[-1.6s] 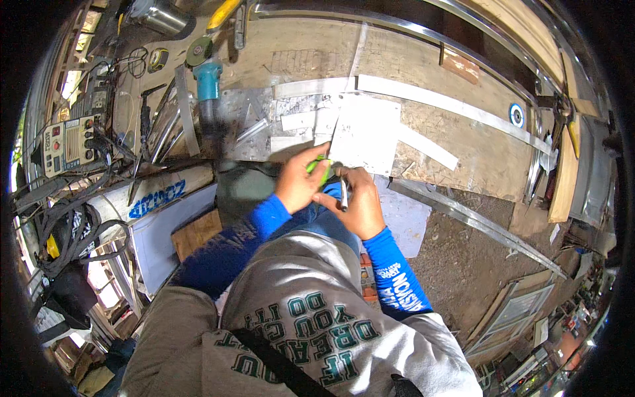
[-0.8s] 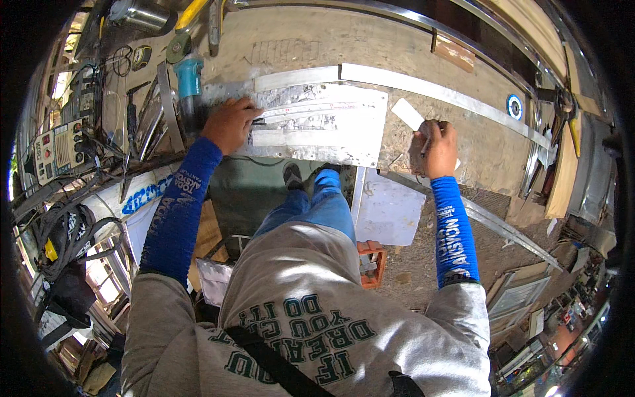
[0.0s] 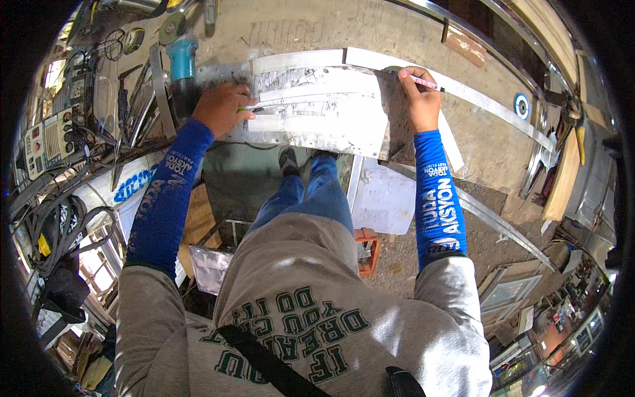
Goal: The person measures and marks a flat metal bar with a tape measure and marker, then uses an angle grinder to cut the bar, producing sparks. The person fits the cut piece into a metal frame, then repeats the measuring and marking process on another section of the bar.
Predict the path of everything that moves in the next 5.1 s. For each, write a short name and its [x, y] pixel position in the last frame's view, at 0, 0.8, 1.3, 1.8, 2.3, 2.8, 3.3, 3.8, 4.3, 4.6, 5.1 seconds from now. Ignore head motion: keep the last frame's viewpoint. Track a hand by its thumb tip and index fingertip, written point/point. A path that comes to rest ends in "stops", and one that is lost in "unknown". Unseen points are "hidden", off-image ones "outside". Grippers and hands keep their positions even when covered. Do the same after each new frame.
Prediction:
marker pen: [425, 82] [388, 74] [384, 75] [393, 70] [386, 74] [383, 75] [384, 75] [372, 65] [407, 41] [421, 40] [385, 34]
left hand: [247, 111]/[252, 103] [252, 108]/[249, 104] [248, 109]/[249, 103] [251, 106]/[250, 101] [249, 107]/[248, 101] [248, 107]/[248, 102] [249, 108]/[249, 102] [244, 102]/[245, 94] [244, 77]/[246, 69] [239, 77]/[241, 70] [239, 77]/[242, 71]
right hand: [398, 73]/[400, 73] [368, 83]/[368, 81] [366, 85]/[364, 82] [370, 80]/[369, 78] [366, 84]/[365, 82] [364, 86]/[364, 83] [365, 85]/[365, 82] [365, 65]/[368, 45] [389, 33]/[396, 27] [400, 30]/[400, 29] [365, 40]/[364, 40]

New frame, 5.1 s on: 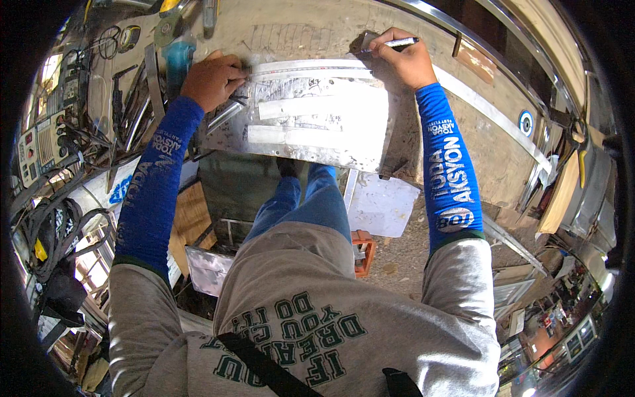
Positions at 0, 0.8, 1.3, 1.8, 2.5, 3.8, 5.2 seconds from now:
green tape measure: hidden hidden hidden hidden [314, 161] [392, 86] [398, 85]
marker pen: [395, 44] [384, 49] [383, 49] [381, 49] [356, 145] [385, 67] [333, 79]
left hand: [239, 81]/[242, 75] [239, 80]/[240, 75] [238, 82]/[239, 75] [238, 81]/[238, 76] [326, 134]/[322, 119] [254, 71]/[259, 66] [266, 68]/[275, 61]
right hand: [374, 48]/[372, 48] [365, 58]/[363, 57] [364, 58]/[362, 57] [364, 58]/[361, 57] [333, 157]/[346, 119] [391, 96]/[378, 63] [309, 73]/[316, 72]

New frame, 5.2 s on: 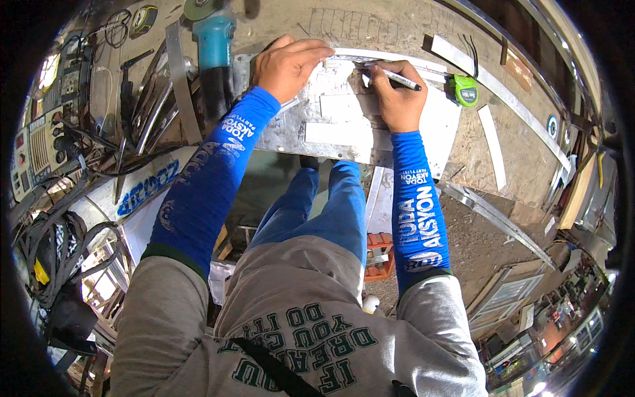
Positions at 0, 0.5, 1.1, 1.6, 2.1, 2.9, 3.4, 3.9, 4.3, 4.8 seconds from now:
green tape measure: [465, 91] [465, 91] [465, 91] [461, 91] [451, 156] [442, 167] [442, 167] [442, 167] [442, 167] [442, 158]
marker pen: [398, 78] [395, 76] [443, 95] [472, 97] [461, 168] [380, 149] [371, 152] [371, 151] [413, 168] [451, 165]
left hand: [319, 59]/[330, 52] [318, 60]/[329, 52] [318, 60]/[330, 54] [318, 62]/[326, 56] [301, 129]/[310, 124] [307, 130]/[313, 122] [308, 130]/[314, 123] [307, 130]/[314, 123] [307, 130]/[313, 123] [310, 112]/[306, 84]
right hand: [372, 69]/[378, 69] [371, 68]/[376, 69] [428, 81]/[430, 75] [448, 94]/[473, 84] [439, 160]/[462, 149] [360, 143]/[364, 138] [349, 144]/[357, 145] [349, 143]/[357, 143] [396, 152]/[402, 141] [428, 168]/[453, 147]

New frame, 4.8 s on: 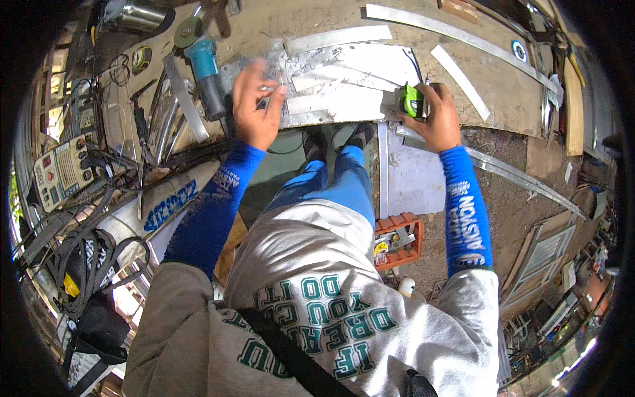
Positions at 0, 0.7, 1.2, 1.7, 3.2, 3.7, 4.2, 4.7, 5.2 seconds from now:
green tape measure: [412, 101] [354, 140] hidden hidden hidden hidden hidden hidden hidden
marker pen: [425, 107] [367, 149] [399, 115] [452, 97] [404, 89] [403, 86] [404, 88] [389, 103] [366, 72]
short flat metal strip: [332, 101] [332, 101] [349, 110] [356, 112] [356, 112] [356, 112] [356, 112] [356, 112] [334, 78]
left hand: [284, 90]/[275, 70] [339, 142]/[358, 101] [338, 112]/[336, 103] [331, 111]/[336, 104] [332, 114]/[334, 112] [331, 112]/[334, 111] [332, 112]/[334, 111] [309, 149]/[313, 144] [295, 176]/[298, 172]
right hand: [405, 116]/[421, 91] [344, 145]/[352, 142] [390, 103]/[401, 104] [442, 85]/[445, 74] [389, 95]/[386, 94] [389, 94]/[386, 94] [388, 93]/[385, 92] [373, 114]/[376, 92] [356, 90]/[361, 77]

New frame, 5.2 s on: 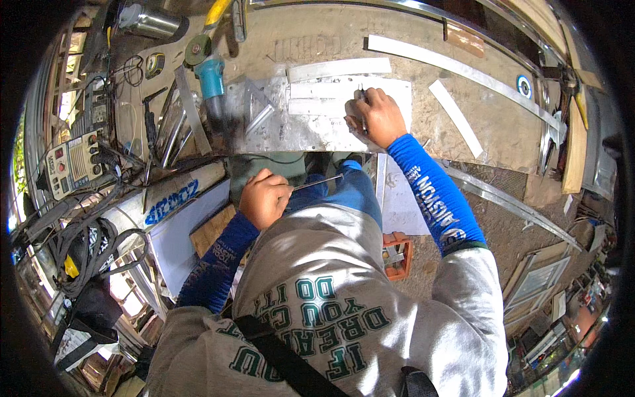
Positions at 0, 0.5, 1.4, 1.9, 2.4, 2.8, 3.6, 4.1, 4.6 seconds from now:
marker pen: [363, 101] [460, 119] [408, 132] [448, 155] [433, 113] [415, 110] [412, 109] [431, 107] [365, 150]
short flat metal strip: [456, 117] [448, 108] [346, 114] stops
short flat metal strip: [330, 107] [335, 95] stops
left hand: [286, 195]/[289, 192] [297, 177]/[298, 174] [289, 154]/[291, 150] [343, 126]/[343, 125] [339, 128]/[343, 122] [343, 129]/[345, 125] [342, 130]/[346, 124] [342, 130]/[348, 124] [352, 135]/[349, 127]
right hand: [352, 119]/[358, 106] [447, 116]/[461, 105] [398, 126]/[403, 113] [443, 144]/[446, 138] [415, 106]/[409, 103] [397, 114]/[396, 114] [395, 115]/[393, 114] [411, 102]/[408, 101] [347, 178]/[359, 129]

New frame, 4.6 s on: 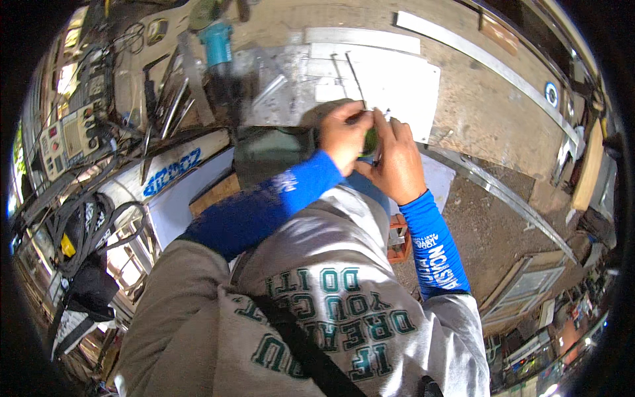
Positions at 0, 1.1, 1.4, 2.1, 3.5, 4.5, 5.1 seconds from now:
green tape measure: [368, 141] [419, 119] [442, 116] [440, 121] [440, 121] [477, 117] [500, 118]
marker pen: [384, 134] [425, 112] [449, 114] [393, 96] [379, 108] [480, 129] [480, 150]
metal triangle square: [266, 81] [266, 81] [266, 81] [266, 81] [266, 81] [289, 67] [381, 95]
left hand: [370, 115]/[367, 106] [319, 94]/[323, 90] [320, 92]/[324, 87] [321, 92]/[327, 87] [320, 91]/[330, 86] [297, 76]/[291, 58] [366, 122]/[375, 110]
right hand: [361, 161]/[380, 110] [422, 133]/[412, 96] [445, 134]/[442, 100] [388, 97]/[378, 95] [357, 99]/[361, 100] [464, 113]/[483, 113] [474, 131]/[488, 125]

